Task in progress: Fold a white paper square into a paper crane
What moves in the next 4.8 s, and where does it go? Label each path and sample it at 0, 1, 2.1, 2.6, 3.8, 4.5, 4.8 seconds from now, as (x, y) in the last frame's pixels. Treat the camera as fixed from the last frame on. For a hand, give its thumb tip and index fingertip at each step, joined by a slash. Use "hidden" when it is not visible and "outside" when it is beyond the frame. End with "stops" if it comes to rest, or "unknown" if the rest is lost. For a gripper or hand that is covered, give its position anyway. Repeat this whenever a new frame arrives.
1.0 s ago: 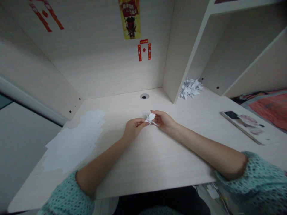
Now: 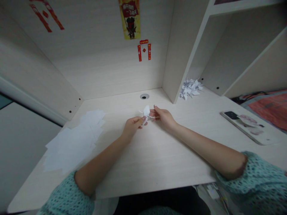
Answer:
white paper crane: (147, 113) (148, 117) (146, 116) (166, 114) (195, 121) stops
left hand: (147, 119)/(148, 123) (142, 120)/(145, 118) (142, 121)/(146, 120) (146, 122)/(140, 107) (144, 120)/(145, 119) (89, 146)/(80, 137) (88, 148)/(82, 140)
right hand: (153, 108)/(149, 110) (149, 118)/(145, 117) (151, 111)/(150, 114) (173, 109)/(172, 110) (187, 111)/(184, 111) (138, 133)/(133, 130) (137, 134)/(133, 131)

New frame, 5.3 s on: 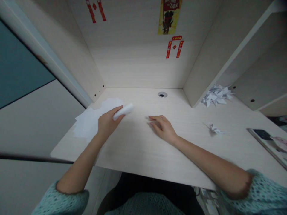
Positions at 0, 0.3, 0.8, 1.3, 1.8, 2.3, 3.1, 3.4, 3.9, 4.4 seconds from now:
white paper square: (123, 111) (158, 113) (156, 104) (148, 114) (151, 111) (154, 113) (153, 115) stops
left hand: (124, 116)/(122, 108) (154, 117)/(156, 110) (152, 114)/(147, 104) (147, 111)/(146, 108) (149, 113)/(146, 104) (153, 116)/(150, 110) (151, 115)/(148, 107) (150, 114)/(148, 108) stops
right hand: (152, 124)/(149, 117) (159, 116)/(165, 105) (166, 112)/(165, 106) (161, 117)/(157, 116) (158, 120)/(157, 117) (161, 113)/(160, 112) (159, 116)/(157, 111) stops

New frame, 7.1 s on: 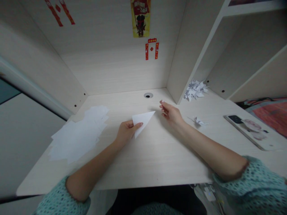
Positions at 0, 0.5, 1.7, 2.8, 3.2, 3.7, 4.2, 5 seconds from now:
white paper square: (142, 121) (141, 119) (135, 125) (139, 122) (141, 120) (139, 121) (138, 120) (139, 119)
left hand: (143, 124)/(143, 128) (142, 123)/(143, 123) (133, 116)/(135, 118) (133, 116)/(138, 119) (135, 117)/(140, 119) (135, 118)/(138, 118) (136, 118)/(137, 119) (131, 116)/(131, 117)
right hand: (160, 103)/(159, 105) (146, 118)/(146, 123) (140, 128)/(143, 133) (143, 122)/(144, 124) (146, 119)/(145, 113) (144, 130)/(139, 119) (143, 132)/(140, 121) (152, 120)/(146, 115)

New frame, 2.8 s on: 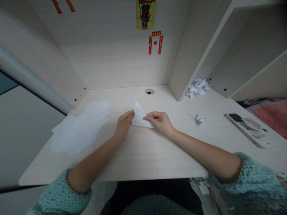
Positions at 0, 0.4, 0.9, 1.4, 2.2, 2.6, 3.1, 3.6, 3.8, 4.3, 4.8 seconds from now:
white paper square: (140, 117) (142, 115) (140, 117) (139, 116) (141, 114) (140, 110) (141, 110) (139, 116) (139, 116) (139, 117) (141, 119)
left hand: (135, 112)/(139, 115) (136, 112)/(141, 114) (137, 113)/(139, 113) (137, 114)/(138, 115) (132, 111)/(132, 112) (133, 111)/(133, 113) (133, 110)/(136, 112) (137, 113)/(137, 110) (136, 113)/(136, 110) (136, 113)/(135, 109) (139, 116)/(138, 110)
right hand: (144, 118)/(145, 120) (147, 115)/(147, 109) (145, 125)/(140, 114) (144, 128)/(141, 117) (153, 116)/(147, 111) (151, 114)/(149, 112) (151, 111)/(149, 110) (147, 116)/(145, 111) (147, 117)/(145, 112) (147, 118)/(144, 111) (146, 118)/(142, 113)

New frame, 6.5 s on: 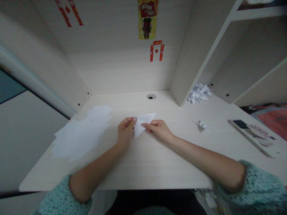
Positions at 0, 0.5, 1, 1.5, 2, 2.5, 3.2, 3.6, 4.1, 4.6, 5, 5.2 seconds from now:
white paper square: (142, 122) (141, 122) (143, 121) (145, 122) (144, 114) (142, 117) (142, 118) (144, 115) (143, 119) (141, 120) stops
left hand: (137, 119)/(136, 122) (136, 119)/(135, 122) (145, 126)/(146, 128) (145, 128)/(145, 131) (138, 119)/(138, 119) (141, 122)/(141, 126) (120, 109)/(121, 108) (139, 119)/(140, 121) (138, 118)/(137, 123) (134, 115)/(139, 118) (139, 119)/(140, 118) (137, 119)/(139, 118)
right hand: (143, 125)/(147, 131) (142, 125)/(148, 130) (146, 122)/(151, 129) (167, 102)/(165, 106) (152, 115)/(153, 117) (145, 123)/(148, 127) (145, 124)/(148, 129) (147, 122)/(150, 125) (152, 118)/(150, 115) (147, 126)/(143, 120) (148, 127)/(143, 119) (154, 119)/(146, 116)

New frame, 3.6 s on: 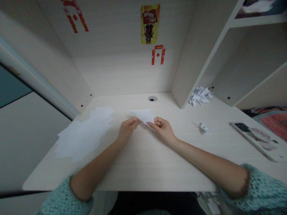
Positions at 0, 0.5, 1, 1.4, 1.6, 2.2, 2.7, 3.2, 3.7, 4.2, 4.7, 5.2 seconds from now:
white paper square: (145, 117) (145, 120) (143, 122) (142, 123) (143, 123) (144, 121) (147, 116) (145, 127) (145, 128) (145, 129) (143, 126) (145, 125)
left hand: (141, 121)/(141, 122) (139, 120)/(139, 124) (136, 116)/(140, 120) (141, 120)/(142, 120) (139, 120)/(140, 119) (139, 121)/(140, 117) (140, 122)/(143, 119) (145, 125)/(143, 117) (143, 125)/(143, 119) (144, 125)/(144, 119) (141, 123)/(138, 116) (145, 125)/(139, 114)
right hand: (148, 123)/(152, 126) (153, 120)/(152, 117) (149, 127)/(144, 121) (149, 129)/(145, 120) (156, 121)/(148, 117) (152, 126)/(150, 123) (155, 116)/(155, 118) (149, 124)/(149, 117) (150, 123)/(149, 117) (150, 123)/(149, 117) (145, 128)/(149, 134) (147, 125)/(150, 131)

